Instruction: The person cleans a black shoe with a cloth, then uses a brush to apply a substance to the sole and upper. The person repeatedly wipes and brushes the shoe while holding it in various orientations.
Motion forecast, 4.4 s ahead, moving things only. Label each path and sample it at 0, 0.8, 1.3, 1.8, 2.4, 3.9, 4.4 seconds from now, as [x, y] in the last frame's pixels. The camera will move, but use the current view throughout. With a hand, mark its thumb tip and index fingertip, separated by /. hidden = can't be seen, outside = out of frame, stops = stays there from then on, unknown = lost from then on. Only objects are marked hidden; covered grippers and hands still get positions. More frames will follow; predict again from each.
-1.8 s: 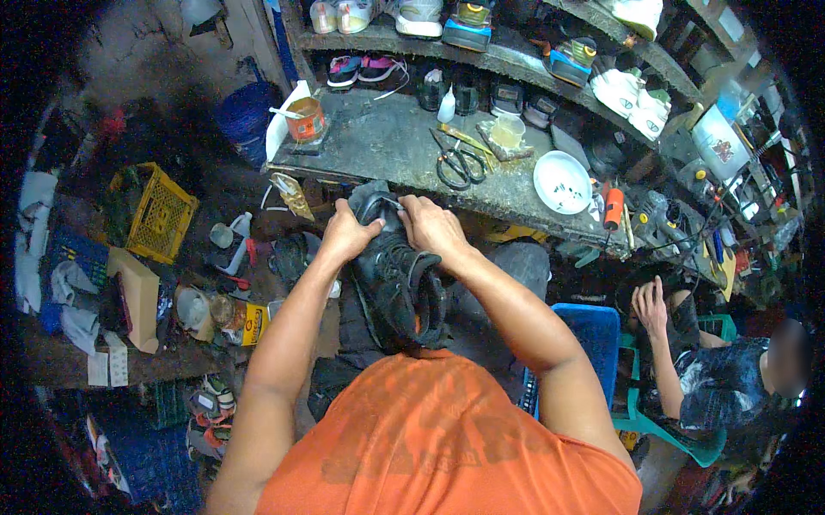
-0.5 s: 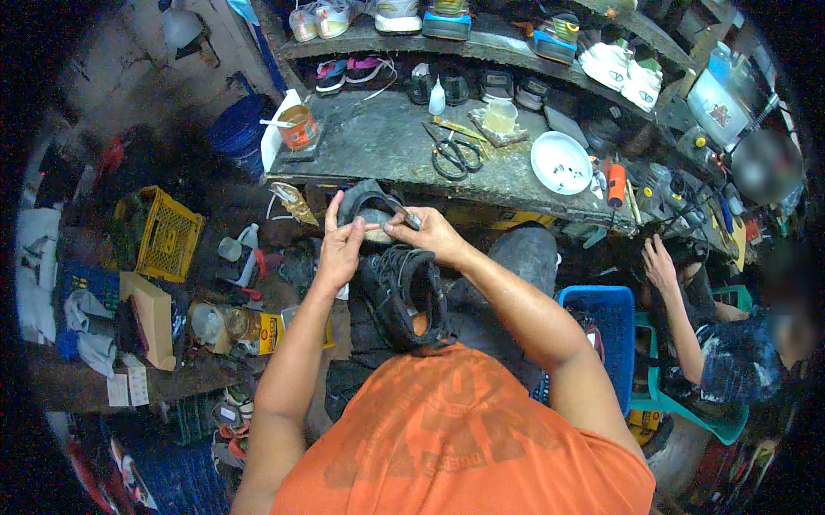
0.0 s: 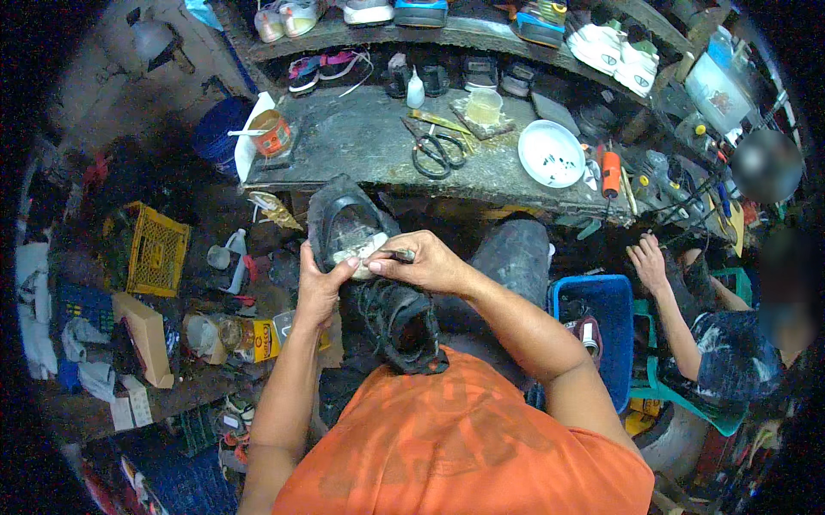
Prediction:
black lace-up boot: [376, 281] [414, 175] [389, 133] [291, 111] [330, 271] [170, 283] [169, 277]
yellow-handled glue brush: [441, 122] [441, 122] [441, 122] [441, 122] [441, 122] [438, 121] [335, 78]
light blue utility knife: [393, 255] hidden hidden [445, 214] [379, 259] [381, 128] [381, 128]
left hand: [355, 258]/[329, 233] [379, 264]/[355, 179] [414, 176]/[419, 165] [325, 157]/[275, 143] [336, 306]/[311, 279] [168, 302]/[173, 286] [175, 283]/[177, 272]
right hand: [376, 262]/[373, 251] [415, 199]/[420, 177] [419, 159]/[433, 136] [411, 205]/[428, 169] [347, 303]/[354, 253] [458, 130]/[467, 124] [346, 76]/[352, 72]

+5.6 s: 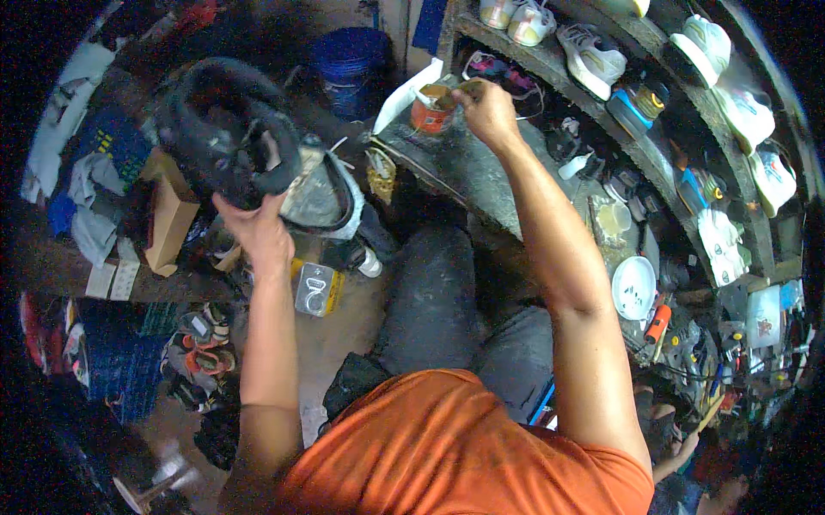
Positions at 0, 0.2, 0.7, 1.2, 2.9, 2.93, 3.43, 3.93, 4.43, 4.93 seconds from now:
black lace-up boot: [251, 148] [261, 142] [288, 157] [286, 170] [242, 174] [250, 170] [223, 236] [217, 239] [200, 219] [216, 165]
yellow-handled glue brush: [451, 95] [475, 91] [412, 220] [423, 252] [431, 270] [428, 273] [425, 238] [423, 233] [477, 85] [460, 85]
left hand: [282, 181]/[224, 170] [295, 181]/[240, 164] [307, 186]/[318, 170] [302, 205]/[317, 178] [295, 226]/[302, 194] [300, 223]/[310, 194] [290, 235]/[289, 203] [271, 236]/[256, 204] [242, 227]/[214, 206] [239, 201]/[198, 183]
right hand: [460, 86]/[464, 83] [483, 87]/[483, 88] [408, 223]/[408, 213] [411, 259]/[419, 240] [424, 269]/[432, 252] [419, 271]/[425, 255] [407, 246]/[413, 231] [404, 235]/[415, 215] [475, 84]/[480, 76] [459, 86]/[461, 80]

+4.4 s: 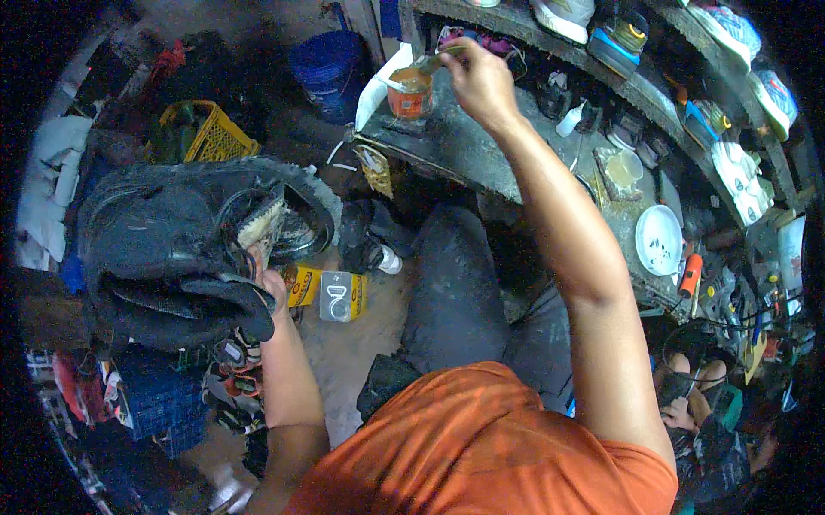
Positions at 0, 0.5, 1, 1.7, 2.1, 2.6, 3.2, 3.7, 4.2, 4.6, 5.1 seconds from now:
black lace-up boot: [200, 251] [205, 198] [282, 154] [362, 145] [372, 154] [372, 163] [323, 180] [341, 194] [346, 193] [364, 194] [387, 189]
yellow-handled glue brush: [441, 57] [428, 63] [420, 162] [393, 244] [396, 245] [400, 241] [366, 240] [354, 282] [368, 267] [381, 268] [372, 281]
left hand: [240, 250]/[211, 236] [232, 226]/[193, 218] [309, 200]/[248, 184] [363, 218]/[300, 191] [370, 219]/[310, 190] [375, 218]/[319, 200] [323, 234]/[278, 215] [341, 232]/[294, 217] [348, 234]/[301, 212] [354, 240]/[311, 215] [358, 245]/[321, 207]
right hand: [442, 58]/[445, 49] [428, 65]/[430, 58] [438, 147]/[429, 143] [406, 242]/[397, 232] [405, 243]/[394, 229] [409, 230]/[405, 230] [369, 235]/[368, 233] [362, 289]/[347, 279] [388, 277]/[367, 267] [388, 276]/[373, 266] [378, 272]/[371, 266]

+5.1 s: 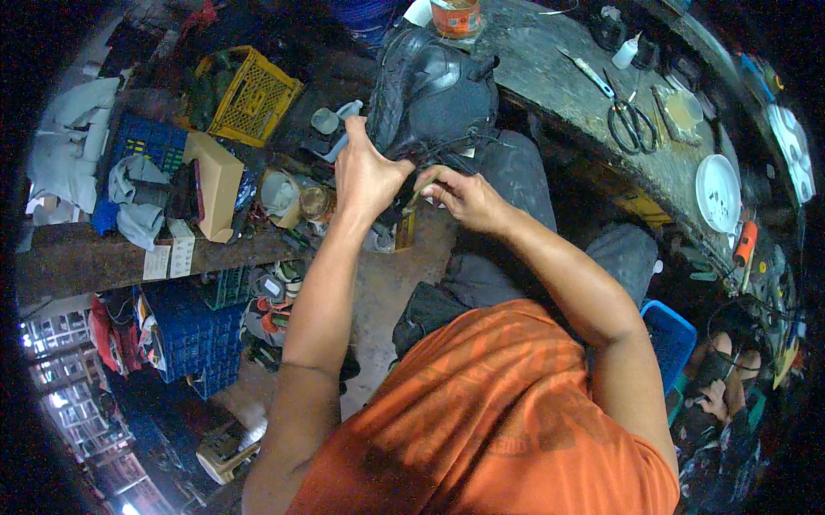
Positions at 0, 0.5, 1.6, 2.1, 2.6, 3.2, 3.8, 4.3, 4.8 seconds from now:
black lace-up boot: [434, 103] [429, 104] [363, 114] [306, 118] [326, 89] [332, 65] [341, 70] [328, 81] [328, 80]
yellow-handled glue brush: [418, 200] [429, 188] [485, 123] outside outside [419, 106] [438, 121] [429, 85] [429, 100]
left hand: [403, 161]/[363, 122] [408, 161]/[368, 124] [374, 138]/[346, 126] [307, 120]/[313, 115] [329, 89]/[319, 99] [360, 76]/[332, 93] [379, 90]/[332, 93] [371, 98]/[314, 102] [379, 109]/[320, 113]
right hand: [423, 191]/[417, 184] [430, 183]/[427, 184] [505, 122]/[498, 122] outside outside [430, 109]/[425, 98] [454, 120]/[442, 112] [452, 98]/[444, 88] [435, 113]/[434, 105]

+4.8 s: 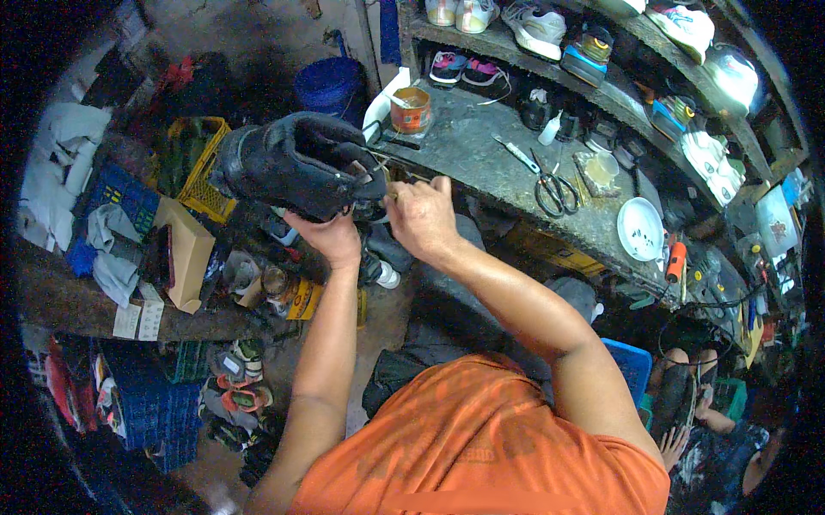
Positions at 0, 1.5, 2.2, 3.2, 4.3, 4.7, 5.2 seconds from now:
black lace-up boot: [303, 167] [354, 165] [408, 177] [480, 183] [710, 254] hidden hidden
yellow-handled glue brush: [389, 191] [577, 200] [595, 220] [599, 204] stops
left hand: [344, 197]/[294, 197] [367, 181]/[346, 167] [394, 183]/[412, 176] [458, 209]/[463, 191] [614, 227]/[657, 270] [541, 275]/[520, 277] [528, 277]/[517, 281]
right hand: [392, 201]/[391, 194] [576, 197]/[575, 186] [599, 226]/[596, 220] [705, 243]/[733, 255] [716, 322]/[715, 298] unknown

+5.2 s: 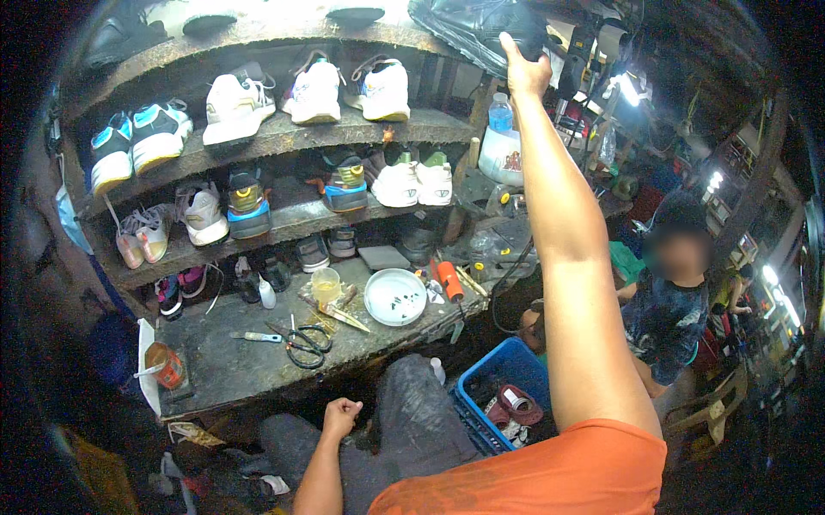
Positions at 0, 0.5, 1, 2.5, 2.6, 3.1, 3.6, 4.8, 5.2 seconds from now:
black lace-up boot: [483, 28] [520, 140] [252, 418] [276, 420] [260, 435] [195, 473] [228, 495] [219, 485] [188, 491]
yellow-handled glue brush: [344, 317] [344, 317] [344, 317] [392, 330] [375, 350] [318, 361] [235, 340] [149, 316] [230, 394]
left hand: [359, 402]/[355, 412] [363, 398]/[358, 410] [191, 408]/[231, 373] outside/[208, 446] [213, 496]/[217, 432] [195, 493]/[206, 457] outside/[219, 491] [250, 495]/[222, 494] [224, 498]/[208, 496]
right hand: [497, 38]/[532, 47] [516, 172]/[526, 160] [368, 426]/[348, 382] [395, 355]/[376, 356] [378, 378]/[365, 374] [324, 356]/[324, 350] [240, 324]/[236, 319] [150, 318]/[157, 307] [233, 388]/[231, 378]

